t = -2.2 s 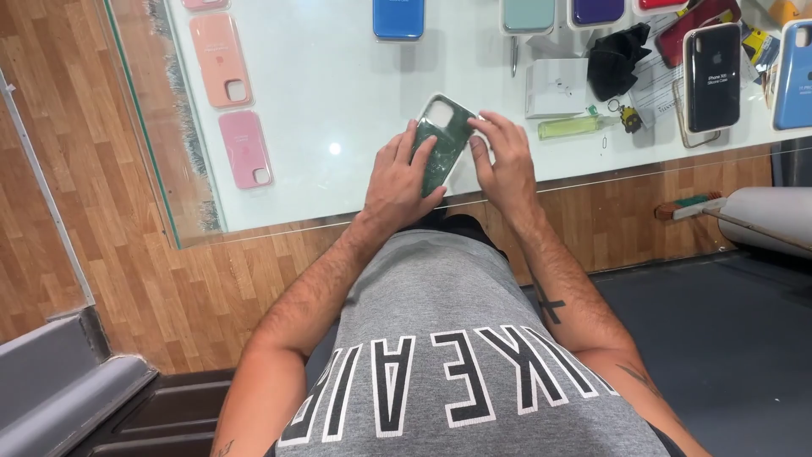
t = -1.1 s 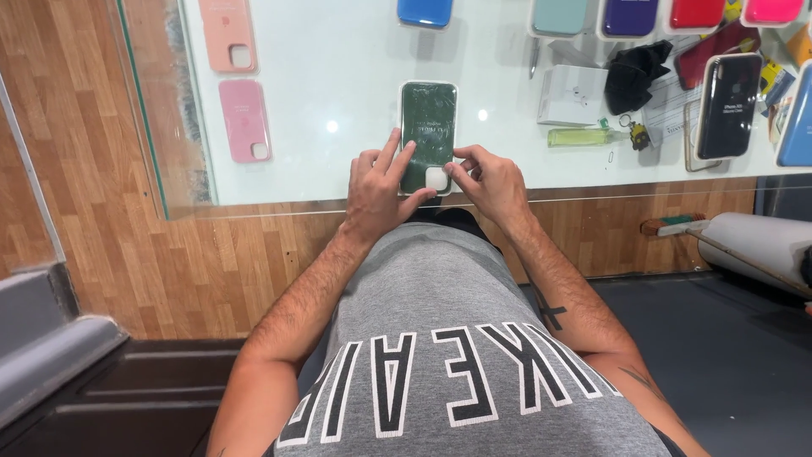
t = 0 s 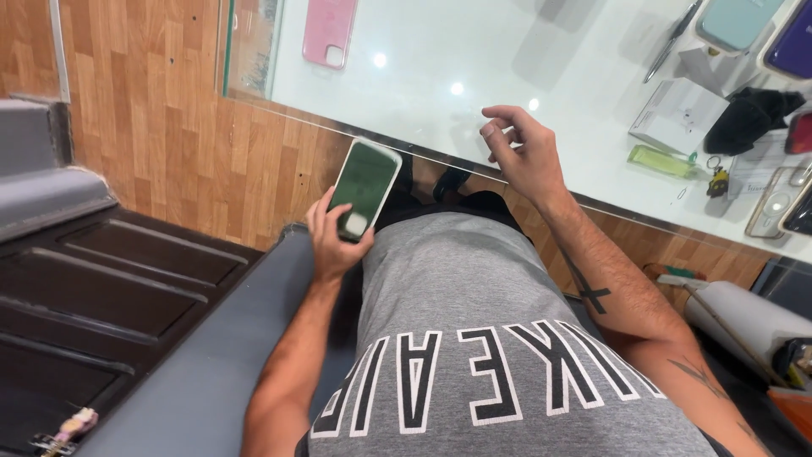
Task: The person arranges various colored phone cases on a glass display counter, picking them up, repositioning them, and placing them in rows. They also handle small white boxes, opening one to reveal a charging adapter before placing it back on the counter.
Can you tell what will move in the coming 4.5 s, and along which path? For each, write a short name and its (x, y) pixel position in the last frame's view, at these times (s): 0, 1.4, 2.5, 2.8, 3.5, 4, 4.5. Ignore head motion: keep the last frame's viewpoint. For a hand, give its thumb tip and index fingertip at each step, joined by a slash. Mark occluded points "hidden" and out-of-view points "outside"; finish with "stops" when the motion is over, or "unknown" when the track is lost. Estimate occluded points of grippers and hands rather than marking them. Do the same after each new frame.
dark green phone case: (364, 189) (411, 27) outside outside outside outside outside
left hand: (373, 225)/(350, 207) (405, 95)/(408, 81) outside outside outside outside outside
right hand: (488, 127)/(487, 113) (461, 132)/(464, 106) (462, 124)/(466, 104) (462, 126)/(465, 107) stops

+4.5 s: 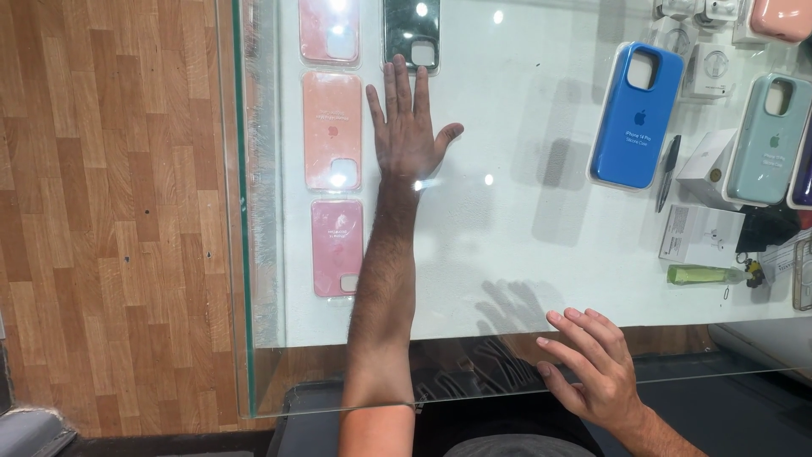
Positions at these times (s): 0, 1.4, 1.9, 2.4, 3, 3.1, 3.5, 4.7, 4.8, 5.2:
pale teal phone case: (770, 140) (770, 140) (770, 140) (766, 143) (626, 362) (616, 372) (541, 428) (426, 215) (429, 220) (422, 218)
left hand: (464, 124)/(420, 65) (488, 375)/(477, 348) (647, 397)/(620, 371) (686, 367)/(667, 347) (628, 372)/(590, 318) (601, 397)/(565, 346) outside/(504, 452) (431, 258)/(409, 248) (436, 272)/(406, 255) (424, 279)/(402, 265)
right hand: (542, 359)/(541, 342) (580, 376)/(578, 362) (737, 255)/(756, 236) (752, 200)/(789, 188) (685, 410)/(700, 408) (695, 408)/(720, 402) (618, 422)/(603, 386) (582, 381)/(572, 370) (582, 380)/(572, 369) (577, 376)/(570, 365)

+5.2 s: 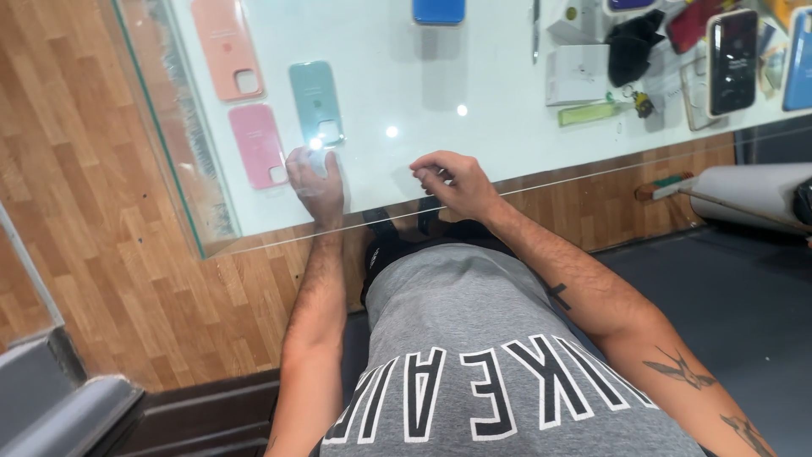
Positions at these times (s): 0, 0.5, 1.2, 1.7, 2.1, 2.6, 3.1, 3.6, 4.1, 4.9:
pale teal phone case: (317, 104) (319, 106) (338, 142) (339, 142) (339, 142) (339, 142) (339, 142) (339, 142) (339, 137) (402, 153)
mint green phone case: hidden hidden hidden outside outside (425, 201) (378, 278) (361, 209) (306, 164) (310, 90)
left hand: (330, 154)/(308, 144) (357, 151)/(348, 126) (375, 183)/(369, 165) (383, 206)/(358, 194) (435, 213)/(431, 223) (412, 208)/(406, 180) (364, 323)/(358, 299) (349, 257)/(334, 233) (309, 209)/(281, 192) (312, 128)/(291, 123)
right hand: (419, 172)/(413, 166) (424, 177)/(416, 170) outside outside outside (473, 193)/(456, 183) (380, 275)/(364, 252) (371, 223)/(373, 202) (326, 182)/(316, 164) (393, 196)/(388, 186)

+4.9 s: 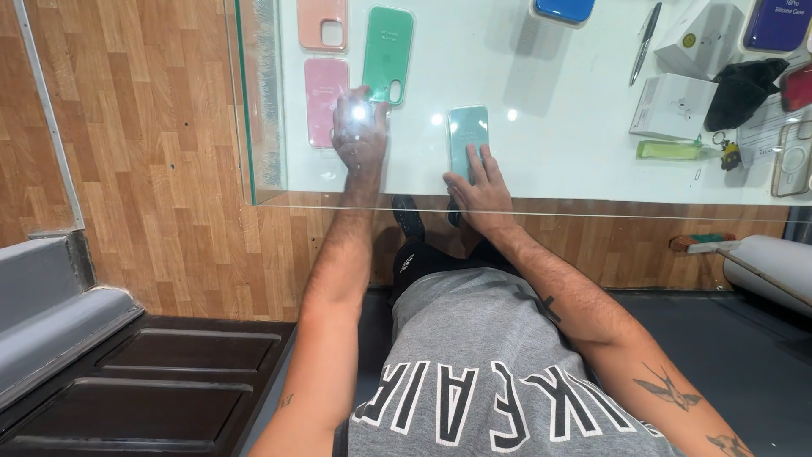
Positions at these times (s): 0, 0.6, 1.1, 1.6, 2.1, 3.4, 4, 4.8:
pale teal phone case: (468, 146) (469, 145) (469, 143) (468, 142) (469, 141) (387, 108) stops
mint green phone case: (387, 57) (384, 39) (388, 3) outside (390, 7) stops
left hand: (387, 98)/(368, 88) (419, 103)/(410, 76) (426, 70)/(415, 39) (423, 62)/(415, 30) (427, 97)/(426, 73) (406, 151)/(376, 127) (409, 147)/(374, 130) (448, 252)/(445, 240)
right hand: (449, 188)/(448, 176) (451, 188)/(448, 175) (452, 188)/(447, 172) (452, 183)/(446, 169) (453, 186)/(443, 165) (473, 193)/(470, 174) (472, 195)/(470, 177) (500, 261)/(492, 234)

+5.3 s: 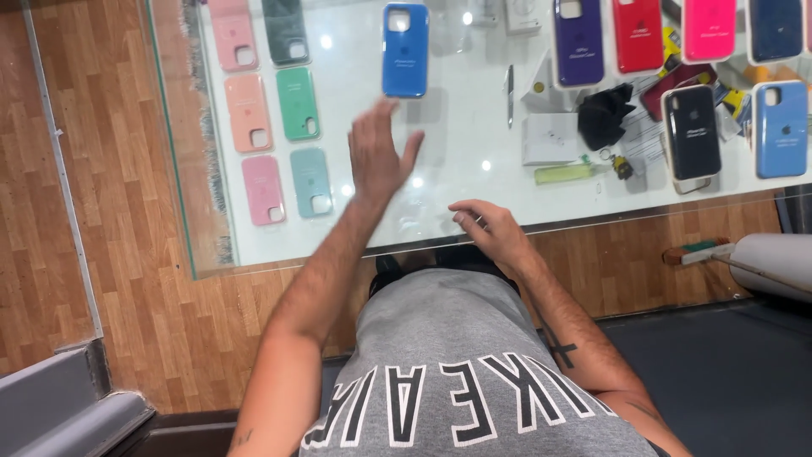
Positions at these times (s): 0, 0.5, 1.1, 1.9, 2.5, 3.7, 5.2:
royal blue phone case: (405, 49) (422, 71) (424, 188) (377, 267) (371, 278) (373, 211) (355, 68)
left hand: (419, 133)/(396, 102) (423, 116)/(406, 73) (381, 200)/(372, 184) (365, 309)/(371, 303) (367, 315)/(370, 310) (399, 262)/(392, 241) (392, 118)/(371, 95)
right hand: (456, 216)/(450, 207) (473, 195)/(463, 187) (450, 183)/(438, 167) (396, 279)/(411, 247) (389, 302)/(399, 269) (398, 273)/(388, 258) (428, 203)/(422, 191)

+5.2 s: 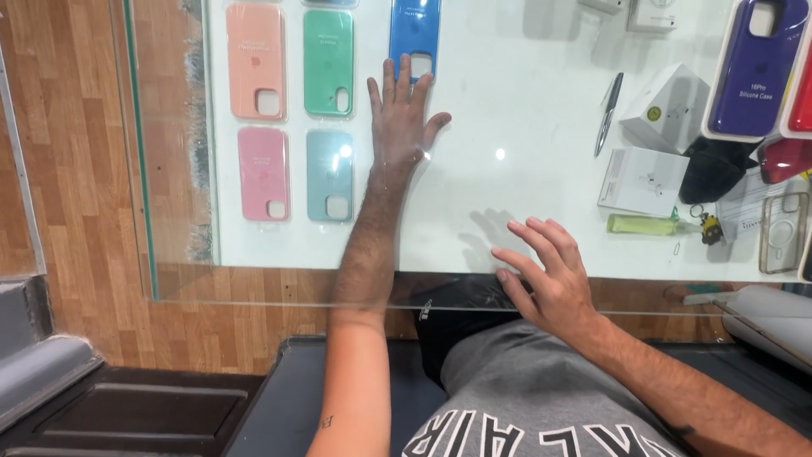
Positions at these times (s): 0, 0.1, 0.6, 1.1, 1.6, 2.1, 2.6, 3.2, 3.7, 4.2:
royal blue phone case: (415, 33) (413, 19) (411, 0) outside outside outside outside stops
left hand: (448, 114)/(428, 77) (449, 103)/(428, 60) (454, 101)/(419, 57) (459, 77)/(416, 23) (458, 58)/(420, 4) (465, 55)/(428, 0) (470, 65)/(441, 21) (458, 297)/(456, 286) (476, 269)/(461, 277) (484, 266)/(468, 280)
right hand: (501, 269)/(496, 251) (500, 269)/(496, 250) (500, 268)/(494, 252) (496, 268)/(489, 252) (495, 268)/(490, 253) (496, 268)/(490, 253) (499, 266)/(493, 250) (519, 266)/(517, 256) (721, 226)/(733, 205) outside

